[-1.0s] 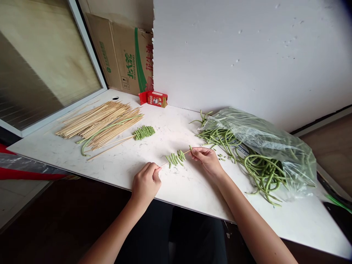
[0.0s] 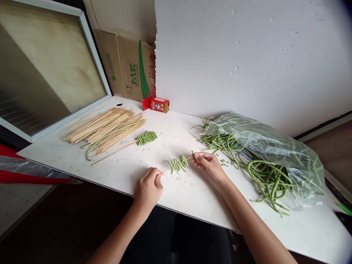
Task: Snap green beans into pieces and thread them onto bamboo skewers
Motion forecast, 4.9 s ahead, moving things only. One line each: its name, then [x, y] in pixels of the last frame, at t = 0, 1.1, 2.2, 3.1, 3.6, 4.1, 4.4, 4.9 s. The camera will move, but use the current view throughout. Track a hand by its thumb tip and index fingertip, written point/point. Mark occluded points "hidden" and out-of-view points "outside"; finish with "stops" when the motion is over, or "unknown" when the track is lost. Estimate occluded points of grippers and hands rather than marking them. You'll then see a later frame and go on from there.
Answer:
short green bean piece: [193, 155] [192, 156] [193, 157] [189, 159] [188, 160] hidden hidden hidden
right hand: [195, 156]/[193, 158] [193, 157]/[192, 159] [193, 159]/[193, 160] [189, 160]/[191, 165] [189, 161]/[192, 167] [206, 148]/[202, 151] [198, 159]/[198, 160] [200, 153]/[196, 157]

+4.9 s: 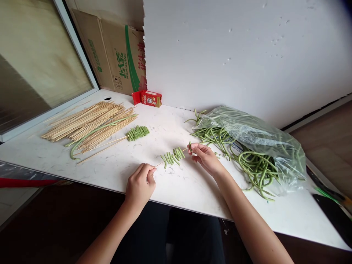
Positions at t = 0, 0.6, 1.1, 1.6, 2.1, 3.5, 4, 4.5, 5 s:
short green bean piece: [190, 147] [189, 147] [189, 148] [187, 148] [186, 149] [186, 150] [185, 151] [181, 155] [182, 154]
right hand: [192, 146]/[189, 150] [192, 147]/[188, 151] [191, 147]/[188, 152] [189, 149]/[186, 153] [188, 149]/[185, 154] [186, 150]/[183, 154] [185, 150]/[184, 156] [183, 152]/[184, 159] [190, 146]/[186, 159]

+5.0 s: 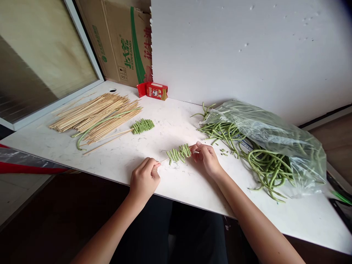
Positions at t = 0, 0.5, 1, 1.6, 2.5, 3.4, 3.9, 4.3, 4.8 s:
bamboo skewer with loosely spaced bean pieces: [174, 155] [174, 154] [174, 152] [162, 148] [159, 147] [161, 150] stops
short green bean piece: hidden hidden [187, 155] [187, 155] [187, 155] [185, 143] stops
left hand: [155, 164]/[158, 170] [155, 164]/[158, 169] [156, 163]/[158, 166] [145, 160]/[148, 162] [143, 158]/[145, 160] [144, 160]/[146, 162] [144, 160]/[146, 163] stops
right hand: [197, 141]/[193, 155] [202, 138]/[189, 152] [216, 133]/[197, 143] [195, 144]/[193, 146] [182, 141]/[182, 142] [183, 140]/[180, 143] stops

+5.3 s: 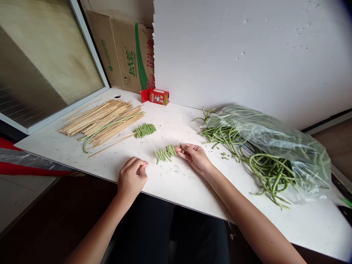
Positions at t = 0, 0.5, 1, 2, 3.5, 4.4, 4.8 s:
short green bean piece: [181, 147] [180, 148] [178, 149] [179, 152] [175, 155] hidden hidden
right hand: [183, 144]/[179, 148] [182, 146]/[179, 148] [181, 147]/[179, 149] [180, 149]/[180, 151] [177, 153]/[177, 154] [197, 134]/[189, 141] [205, 132]/[190, 139]

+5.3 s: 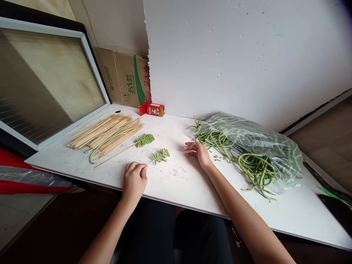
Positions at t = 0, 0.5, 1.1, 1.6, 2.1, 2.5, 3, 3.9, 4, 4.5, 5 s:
bamboo skewer with loosely spaced bean pieces: [157, 157] [157, 158] [157, 157] [156, 156] [149, 155] stops
long green bean: hidden hidden [222, 153] [217, 142] [210, 113] [205, 149] [179, 175] [168, 169] [172, 167] [180, 168] [177, 169]
left hand: [145, 167]/[148, 167] [146, 167]/[148, 167] [146, 167]/[148, 167] [144, 166]/[146, 166] [137, 164]/[140, 164] [138, 165]/[137, 163] [189, 172]/[189, 169] [176, 164]/[177, 162] [181, 161]/[182, 160] [201, 151]/[203, 151] [198, 150]/[200, 150]
right hand: [196, 138]/[187, 144] [191, 151]/[190, 150] [218, 147]/[220, 148] [216, 138]/[216, 144] [239, 116]/[232, 120] [220, 149]/[216, 146] [192, 169]/[187, 155] [198, 159]/[196, 154] [201, 157]/[199, 154] [207, 151]/[207, 150] [202, 152]/[201, 152]

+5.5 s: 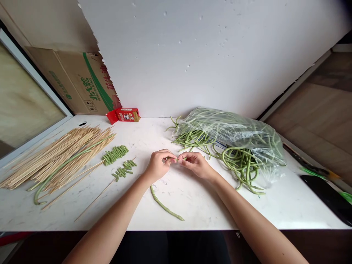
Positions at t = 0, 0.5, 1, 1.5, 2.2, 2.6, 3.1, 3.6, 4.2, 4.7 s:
left hand: [173, 158]/[178, 160] [173, 159]/[179, 161] [177, 158]/[178, 158] [178, 159]/[177, 164] [169, 150]/[172, 146] [177, 158]/[175, 148] [174, 153]/[173, 150] [177, 157]/[177, 157] [174, 158]/[176, 161] [173, 159]/[176, 161]
right hand: [180, 161]/[178, 162] [182, 162]/[180, 163] [180, 160]/[180, 158] [177, 161]/[179, 164] [174, 179]/[175, 172] [179, 155]/[179, 151] [181, 158]/[182, 147] [179, 158]/[179, 157] [179, 161]/[179, 164] [178, 161]/[177, 163]

